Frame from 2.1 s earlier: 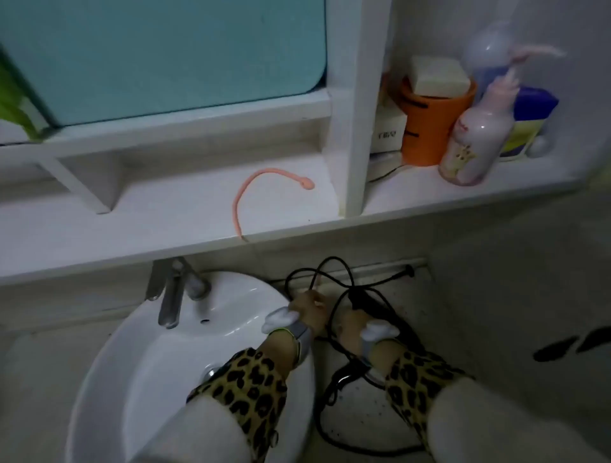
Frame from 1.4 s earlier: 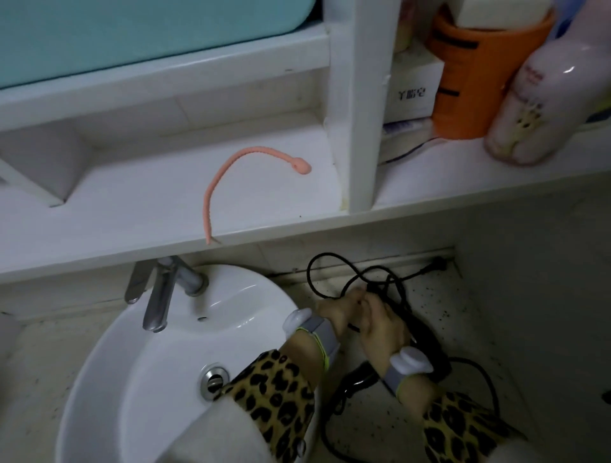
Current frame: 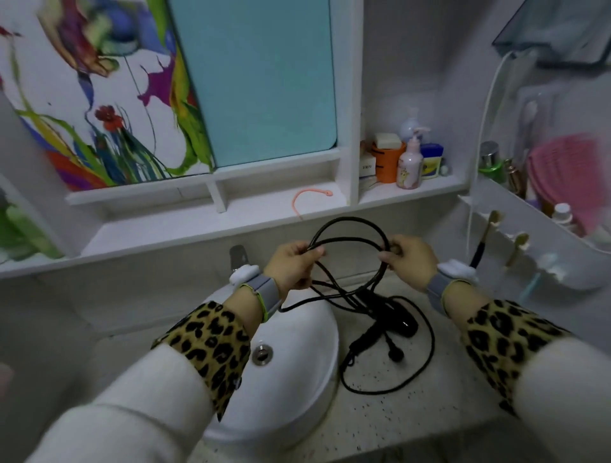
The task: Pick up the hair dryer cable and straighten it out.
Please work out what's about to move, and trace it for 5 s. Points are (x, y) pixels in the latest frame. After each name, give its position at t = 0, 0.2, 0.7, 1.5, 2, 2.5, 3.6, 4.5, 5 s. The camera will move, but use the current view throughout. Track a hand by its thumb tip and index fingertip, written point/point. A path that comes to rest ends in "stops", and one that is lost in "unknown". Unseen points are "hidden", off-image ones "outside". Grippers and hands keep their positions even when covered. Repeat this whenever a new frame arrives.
black hair dryer cable: (344, 289) (341, 285) (346, 295) (317, 298) (306, 306) (336, 264) (346, 294) (308, 251) (302, 236)
left hand: (321, 251)/(322, 257) (306, 233)/(313, 240) (317, 239)/(323, 245) (295, 213)/(282, 217) (316, 242)/(316, 219) (177, 153)/(194, 168) (284, 190)/(275, 189) (249, 179)/(242, 205) (229, 181)/(233, 207)
right hand: (380, 254)/(381, 252) (382, 221)/(379, 217) (383, 180)/(373, 172) (305, 221)/(331, 237) (310, 209)/(323, 239) (368, 222)/(368, 246) (352, 179)/(354, 194) (349, 225)/(342, 219) (350, 179)/(342, 184)

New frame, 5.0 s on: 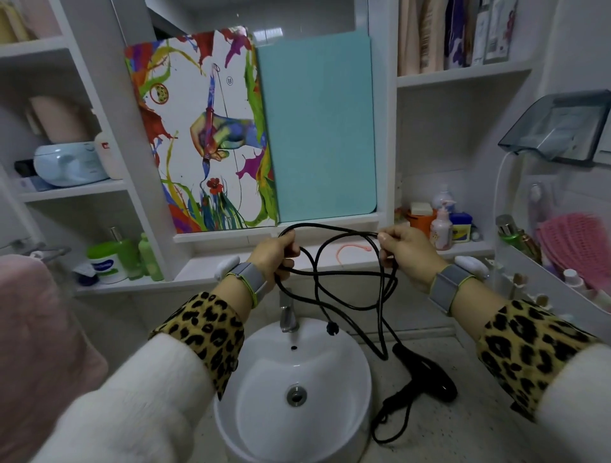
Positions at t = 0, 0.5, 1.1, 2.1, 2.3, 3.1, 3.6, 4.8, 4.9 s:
black hair dryer cable: (342, 275) (365, 302) (336, 292) (362, 289) (358, 290) (366, 300) (357, 281) (339, 280) (332, 281)
left hand: (292, 231)/(294, 249) (341, 218)/(348, 251) (319, 249)/(342, 239) (306, 272)/(323, 266) (301, 276)/(327, 258) (303, 274)/(319, 257) (297, 260)/(310, 243) (307, 298)/(332, 270) (300, 294)/(322, 265)
right hand: (381, 235)/(374, 238) (348, 233)/(340, 236) (340, 266)/(343, 259) (407, 210)/(401, 210) (401, 215)/(394, 218) (410, 204)/(412, 214) (433, 174)/(423, 179) (358, 133)/(346, 124) (355, 143)/(344, 129)

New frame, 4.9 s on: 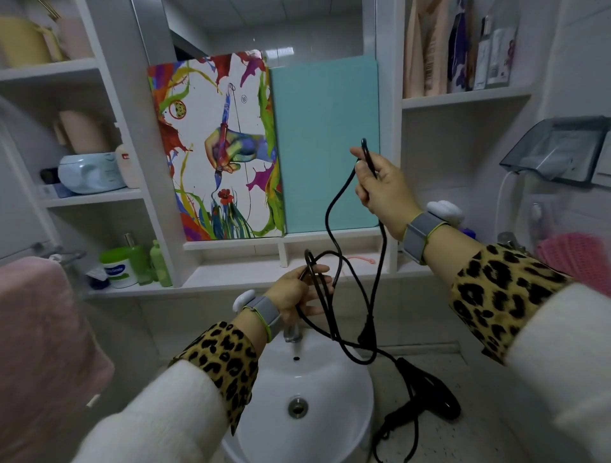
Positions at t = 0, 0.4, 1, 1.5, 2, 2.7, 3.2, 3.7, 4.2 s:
black hair dryer cable: (336, 291) (322, 280) (315, 283) (326, 286) (322, 294) (327, 300) (340, 290) (372, 270) (368, 287)
left hand: (305, 303)/(327, 275) (282, 301)/(301, 263) (283, 279)/(298, 277) (279, 287)/(285, 267) (282, 280)/(283, 260) (321, 271)/(321, 258) (327, 230)/(337, 237) (268, 239)/(284, 264) (326, 291)/(317, 295)
right hand: (361, 161)/(351, 148) (386, 172)/(373, 164) (364, 160)/(353, 154) (385, 202)/(379, 203) (353, 244)/(346, 248) (302, 262)/(304, 244) (323, 270)/(319, 259) (403, 223)/(396, 234) (377, 222)/(367, 236)

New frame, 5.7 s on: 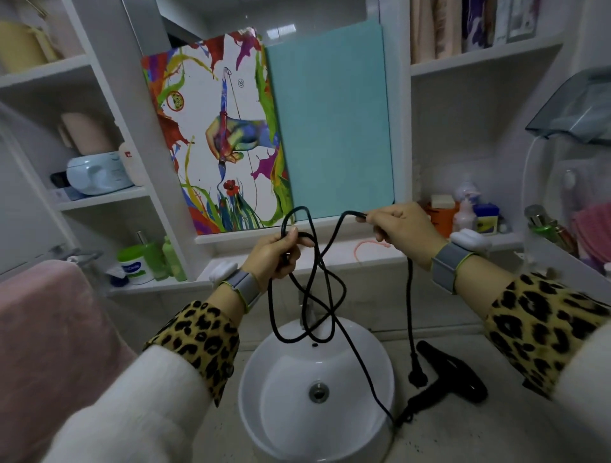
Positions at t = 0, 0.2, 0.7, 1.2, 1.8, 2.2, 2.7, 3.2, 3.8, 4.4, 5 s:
black hair dryer cable: (323, 282) (318, 288) (342, 287) (368, 299) (386, 293) (406, 307) (403, 325) (380, 308) (357, 292) (337, 293) (336, 327)
left hand: (295, 225)/(312, 243) (295, 217)/(315, 233) (311, 198)/(326, 209) (348, 247)/(323, 242) (406, 332)/(411, 321) (349, 285)/(356, 281) (360, 285)/(365, 288) (353, 237)/(355, 240) (336, 233)/(340, 241) (323, 219)/(312, 199) (343, 226)/(341, 245)
right hand: (369, 214)/(363, 231) (349, 239)/(353, 254) (354, 288)/(355, 285) (396, 245)/(397, 248) (427, 240)/(425, 245) (444, 260)/(445, 265) (436, 277)/(427, 288) (423, 296)/(409, 288) (411, 242)/(394, 269) (336, 306)/(345, 294) (373, 234)/(361, 202)

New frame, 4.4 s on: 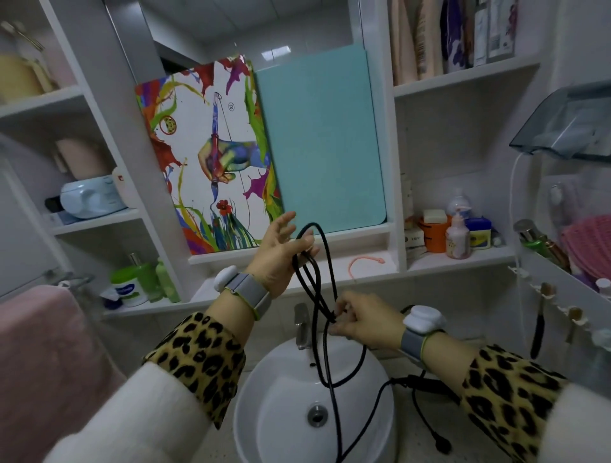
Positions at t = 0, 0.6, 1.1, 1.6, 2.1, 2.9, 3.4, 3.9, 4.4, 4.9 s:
black hair dryer cable: (327, 315) (325, 351) (343, 363) (352, 364) (335, 370) (336, 372) (320, 393) (313, 385) (321, 403) (340, 358)
left hand: (311, 240)/(300, 219) (330, 247)/(329, 267) (328, 257)/(335, 267) (333, 264)/(327, 268) (346, 278)/(340, 285) (321, 273)/(322, 269) (329, 286)/(331, 269) (311, 272)/(310, 276) (282, 255)/(282, 269) (278, 212)/(285, 209)
right hand: (327, 329)/(336, 316) (361, 255)/(348, 223) (394, 257)/(375, 242) (383, 207)/(380, 206) (331, 271)/(342, 272) (377, 200)/(379, 206) (360, 239)/(353, 243) (380, 224)/(366, 225) (401, 243)/(392, 251) (346, 349)/(343, 297)

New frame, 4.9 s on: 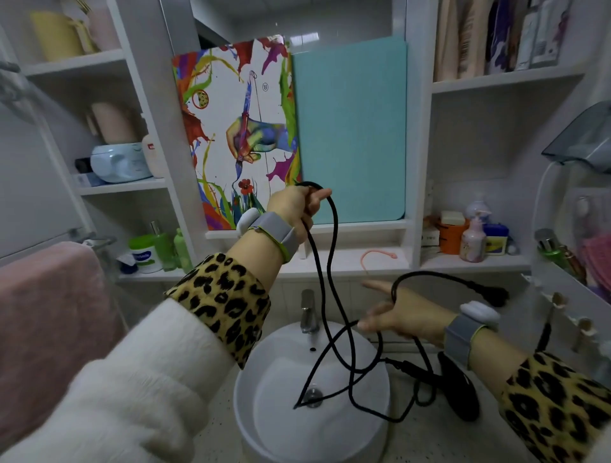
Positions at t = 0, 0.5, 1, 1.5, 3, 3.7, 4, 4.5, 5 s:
black hair dryer cable: (353, 339) (364, 337) (378, 344) (386, 340) (386, 344) (367, 342) (393, 340) (388, 356) (385, 332)
left hand: (306, 194)/(314, 192) (352, 279)/(345, 283) (367, 259)/(374, 287) (364, 244)/(383, 265) (370, 221)/(386, 233) (372, 201)/(387, 211) (368, 236)/(380, 230) (389, 274)/(406, 246) (318, 206)/(320, 208)
right hand: (361, 330)/(359, 283) (393, 256)/(384, 249) (386, 260)/(381, 249) (383, 274)/(391, 280) (390, 300)/(397, 294) (362, 277)/(383, 294) (422, 271)/(426, 297) (384, 273)/(397, 273) (397, 288)/(404, 295)

